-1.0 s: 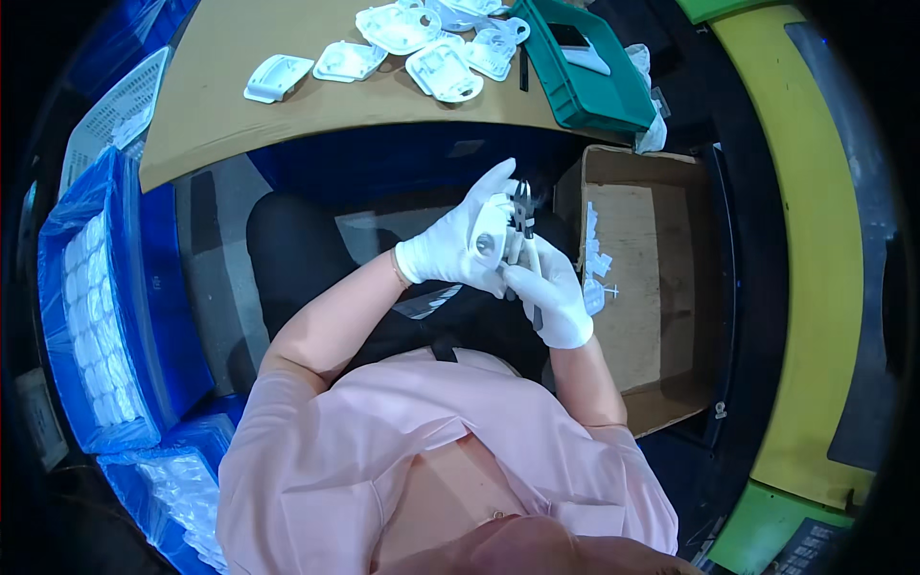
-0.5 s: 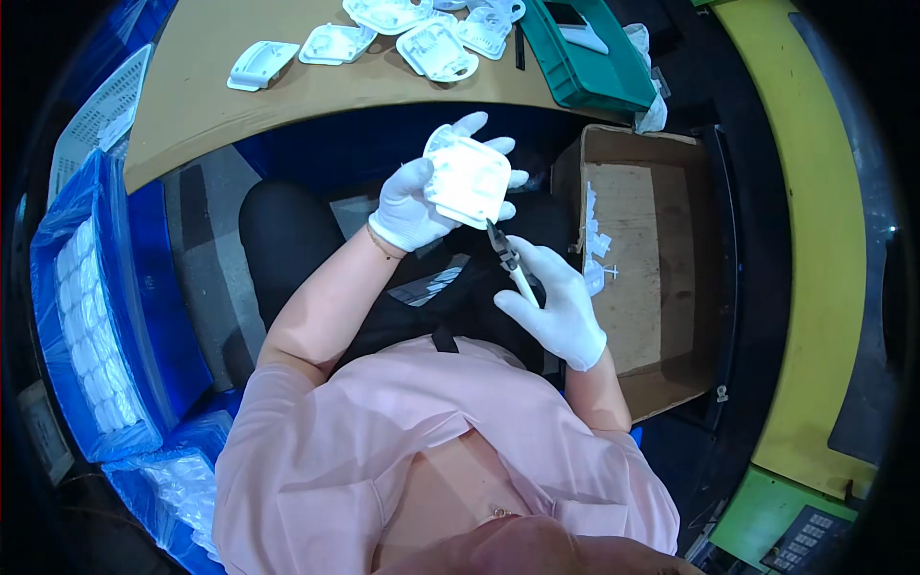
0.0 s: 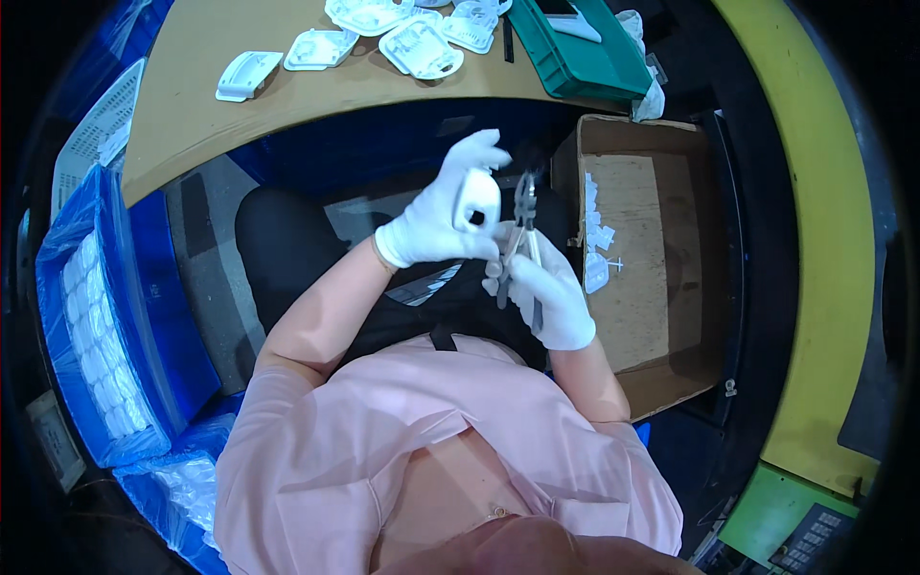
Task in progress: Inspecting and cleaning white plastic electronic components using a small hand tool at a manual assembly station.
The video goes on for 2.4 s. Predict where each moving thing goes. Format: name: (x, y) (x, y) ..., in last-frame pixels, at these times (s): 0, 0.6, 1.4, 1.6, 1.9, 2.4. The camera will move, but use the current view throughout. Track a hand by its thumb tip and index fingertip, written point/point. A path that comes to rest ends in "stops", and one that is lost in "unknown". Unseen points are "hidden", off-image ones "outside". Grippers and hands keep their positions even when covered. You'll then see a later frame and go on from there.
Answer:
small cutting pliers: (523, 233) (498, 245) (492, 254) (491, 254) (489, 252) (483, 248)
left hand: (498, 263)/(503, 152) (478, 209)/(504, 156) (469, 230)/(508, 157) (472, 230)/(508, 158) (473, 226)/(508, 156) (466, 224)/(505, 153)

